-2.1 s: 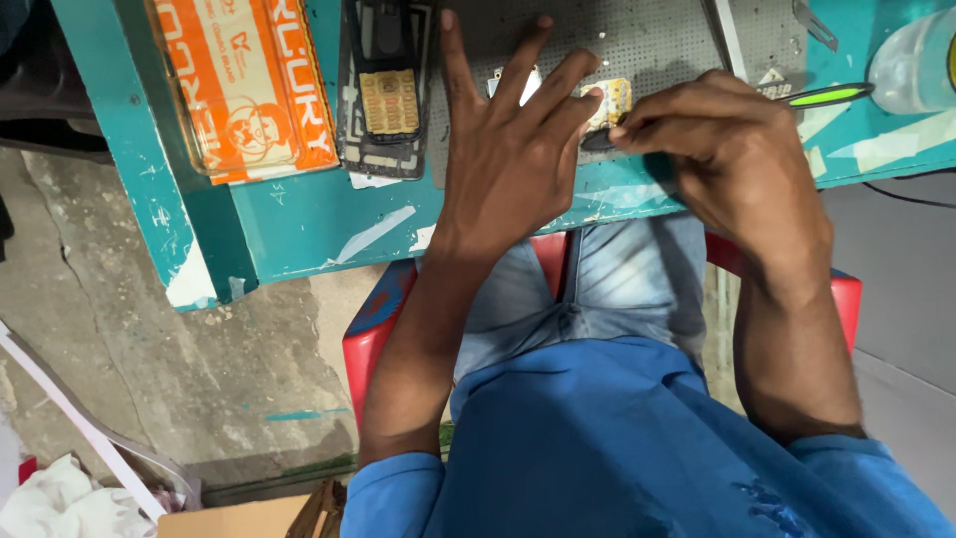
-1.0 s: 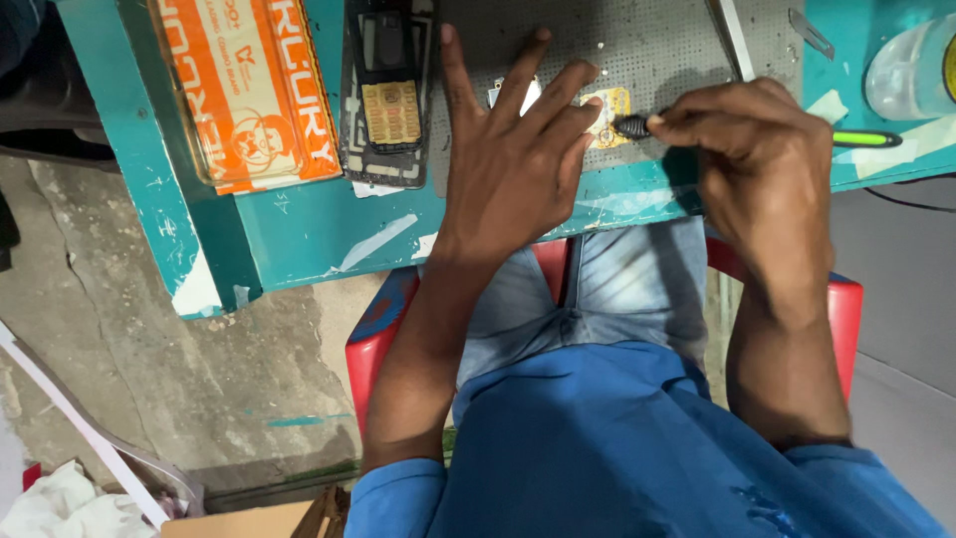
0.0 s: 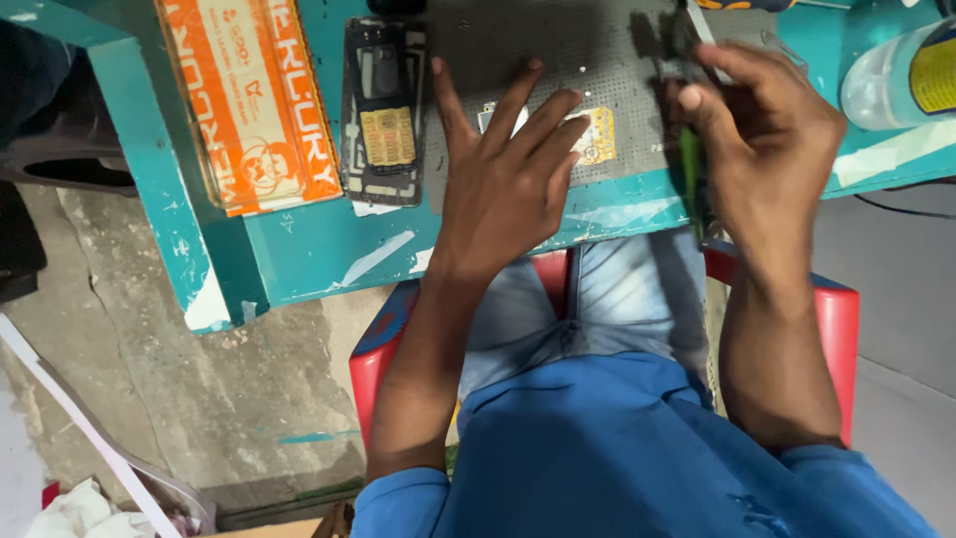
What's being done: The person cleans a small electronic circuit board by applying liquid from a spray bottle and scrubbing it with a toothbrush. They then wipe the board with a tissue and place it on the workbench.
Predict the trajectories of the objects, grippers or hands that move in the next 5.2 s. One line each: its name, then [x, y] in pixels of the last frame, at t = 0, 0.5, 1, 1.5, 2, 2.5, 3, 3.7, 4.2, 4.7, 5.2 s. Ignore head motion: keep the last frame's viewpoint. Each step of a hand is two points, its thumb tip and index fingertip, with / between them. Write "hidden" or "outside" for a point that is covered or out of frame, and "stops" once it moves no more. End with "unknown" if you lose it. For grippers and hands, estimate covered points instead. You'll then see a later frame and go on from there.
green and black toothbrush: [687, 138] [655, 107] stops
metal tweezers: [699, 25] [691, 128] [684, 213] [642, 204] [634, 200] [635, 201] [636, 201] [643, 198] [643, 197] [640, 195] [643, 202]
right hand: [694, 86]/[710, 47] [776, 111]/[771, 84] [668, 239]/[677, 198] [637, 185]/[637, 161] [628, 187]/[625, 159] [627, 179]/[624, 151] [628, 183]/[626, 156] [627, 173]/[627, 148] stops

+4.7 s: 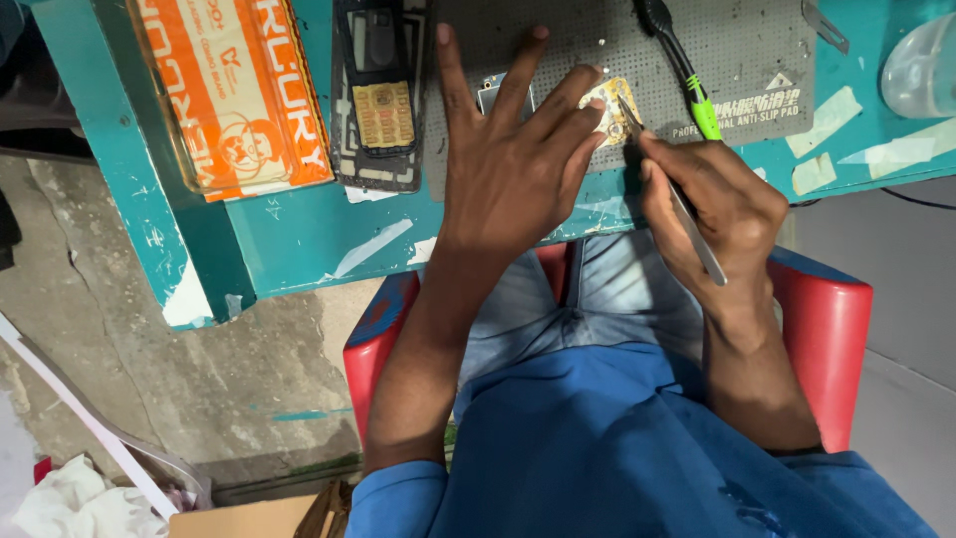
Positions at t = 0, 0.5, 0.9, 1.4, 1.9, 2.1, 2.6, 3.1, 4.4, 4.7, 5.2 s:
green and black toothbrush: [696, 93] [696, 93] [696, 93] [696, 93] [696, 93] [696, 93] [696, 93] [696, 93] [770, 129] [729, 176] [742, 165]
metal tweezers: [672, 193] [674, 201] [676, 197] [678, 201] [671, 198] [677, 206] [677, 203] [678, 206] [668, 133] [668, 133] [691, 117]
right hand: [651, 166]/[652, 146] [649, 163]/[649, 142] [651, 168]/[653, 145] [652, 167]/[650, 139] [650, 174]/[653, 145] [654, 173]/[653, 143] [654, 172]/[655, 145] [658, 179]/[660, 150] [751, 132]/[778, 117] [710, 172]/[739, 155] [701, 155]/[725, 150]

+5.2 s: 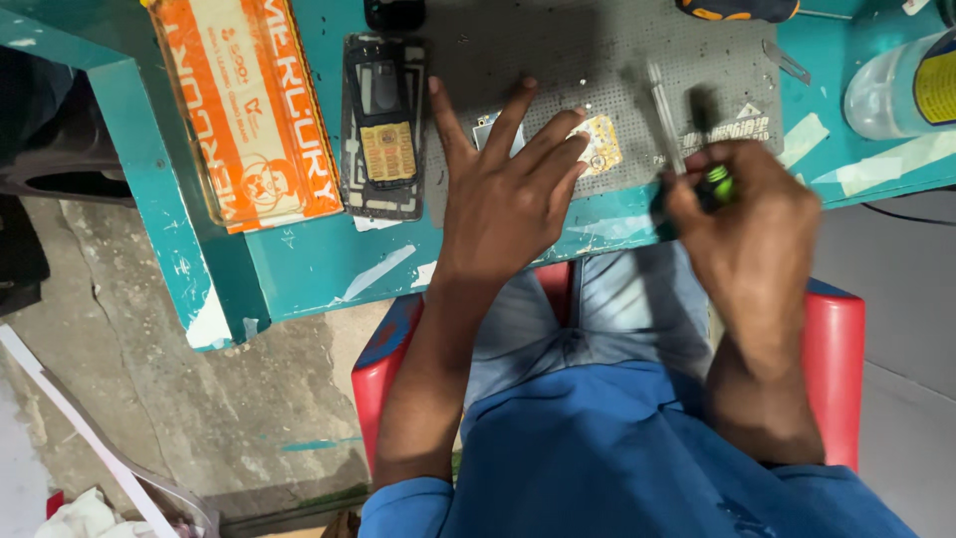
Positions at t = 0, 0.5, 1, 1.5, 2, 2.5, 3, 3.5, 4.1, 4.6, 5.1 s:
green and black toothbrush: [719, 179] [719, 193] [704, 204] [705, 115] [695, 122] [690, 124] [760, 136] [734, 170] [716, 172] [706, 168] [715, 164]
metal tweezers: [668, 138] [750, 66] stops
left hand: [581, 165]/[578, 144] [578, 164]/[580, 139] [577, 167]/[578, 142] [570, 165]/[578, 147] [567, 164]/[577, 149] [571, 164]/[577, 156] [571, 167]/[577, 160] [565, 170]/[574, 160] [573, 160]/[581, 149] outside outside
right hand: [681, 172]/[703, 166] [698, 178]/[701, 134] [691, 197]/[670, 148] [697, 99]/[706, 47] [687, 127]/[692, 79] [684, 125]/[683, 88] [768, 127]/[782, 82] [751, 155]/[753, 114] [726, 160]/[733, 118] [713, 155]/[720, 111] [726, 142]/[728, 96]

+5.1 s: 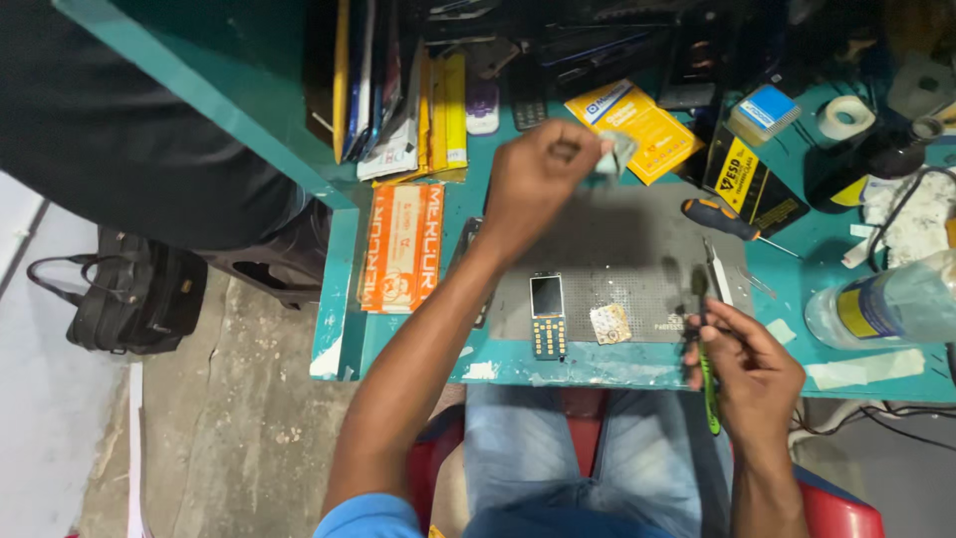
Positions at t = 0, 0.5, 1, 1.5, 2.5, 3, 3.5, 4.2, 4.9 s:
green and black toothbrush: [705, 350] [711, 348] [786, 368] [722, 401] [771, 379] [764, 367] [798, 351] [751, 337] [701, 368]
crumpled pale tissue: [612, 152] [664, 336] [715, 350] [679, 349] [696, 385] [702, 391] [700, 359] [662, 342] [630, 332]
left hand: [607, 146]/[595, 148] [641, 326]/[654, 328] [526, 276]/[649, 313] [522, 350]/[666, 341] [495, 328]/[660, 356] [659, 412]/[658, 370] [623, 378]/[613, 359] [602, 335]/[613, 324] [609, 352]/[618, 333]
right hand: [710, 333]/[714, 304] [663, 341]/[687, 324] [742, 348]/[747, 341] [684, 352]/[705, 335] [716, 360]/[718, 356] [731, 370]/[724, 356] [753, 340]/[761, 342] [728, 314]/[713, 314] [653, 354]/[643, 341]

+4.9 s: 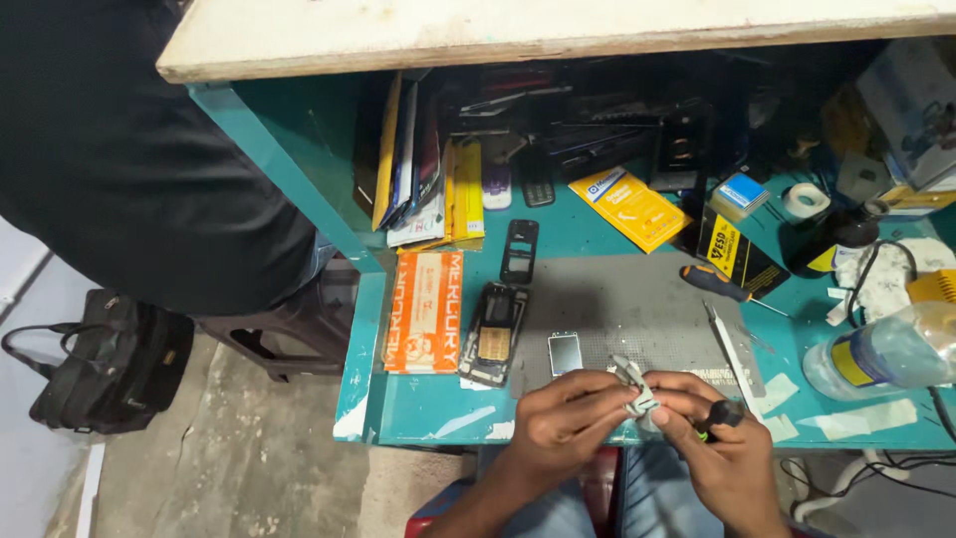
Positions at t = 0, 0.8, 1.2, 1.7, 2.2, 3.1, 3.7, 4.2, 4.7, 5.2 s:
green and black toothbrush: [707, 427] [730, 433] [706, 446] [798, 415] [638, 463] [611, 486] [621, 493] [600, 468] [651, 455] [669, 453]
crumpled pale tissue: [638, 393] [611, 386] [631, 402] [726, 383] [587, 401] [532, 472] [564, 480] [586, 460] [599, 491] [618, 505]
left hand: [624, 412]/[633, 393] [593, 388]/[594, 375] [608, 390]/[617, 372] [584, 366]/[633, 386] [516, 365]/[630, 332] [444, 334]/[545, 280] [437, 339]/[538, 278] [446, 334]/[541, 280] [438, 319]/[522, 279] [612, 452]/[614, 421]
right hand: [660, 415]/[649, 403] [691, 412]/[684, 398] [639, 427]/[654, 399] [751, 373]/[755, 368] [601, 417]/[608, 398] [557, 469]/[558, 444] [564, 456]/[566, 427] [559, 437]/[570, 429] [607, 425]/[599, 429] [636, 426]/[621, 418]

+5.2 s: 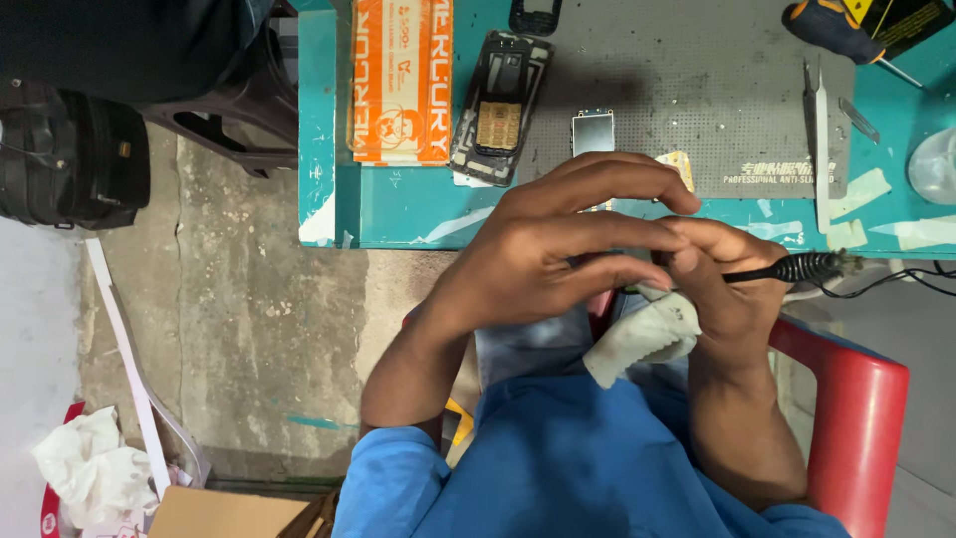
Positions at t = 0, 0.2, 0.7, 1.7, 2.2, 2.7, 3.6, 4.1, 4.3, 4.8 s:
green and black toothbrush: [720, 278] [714, 283] [684, 267] [739, 239] [740, 238] [729, 233] [717, 224] [685, 259] [676, 253] [648, 259]
crumpled pale tissue: [645, 332] [639, 333] [634, 328] [683, 281] [683, 282] [662, 268] [639, 181] [678, 201] [653, 202] [625, 201]
left hand: [662, 282]/[677, 245] [670, 286]/[681, 260] [627, 269]/[626, 253] [289, 162]/[279, 131] [283, 192]/[278, 161] [509, 280]/[494, 268] [657, 214]/[639, 194] [634, 218]/[655, 188] [618, 199]/[636, 188] [603, 182]/[605, 164]
right hand: [683, 248]/[663, 237] [678, 263]/[657, 247] [648, 254]/[618, 238] [707, 214]/[683, 215] [714, 207]/[686, 212] [687, 208]/[674, 194] [696, 223]/[706, 166] [667, 262]/[644, 237] [657, 255]/[645, 220] [653, 239]/[669, 203]

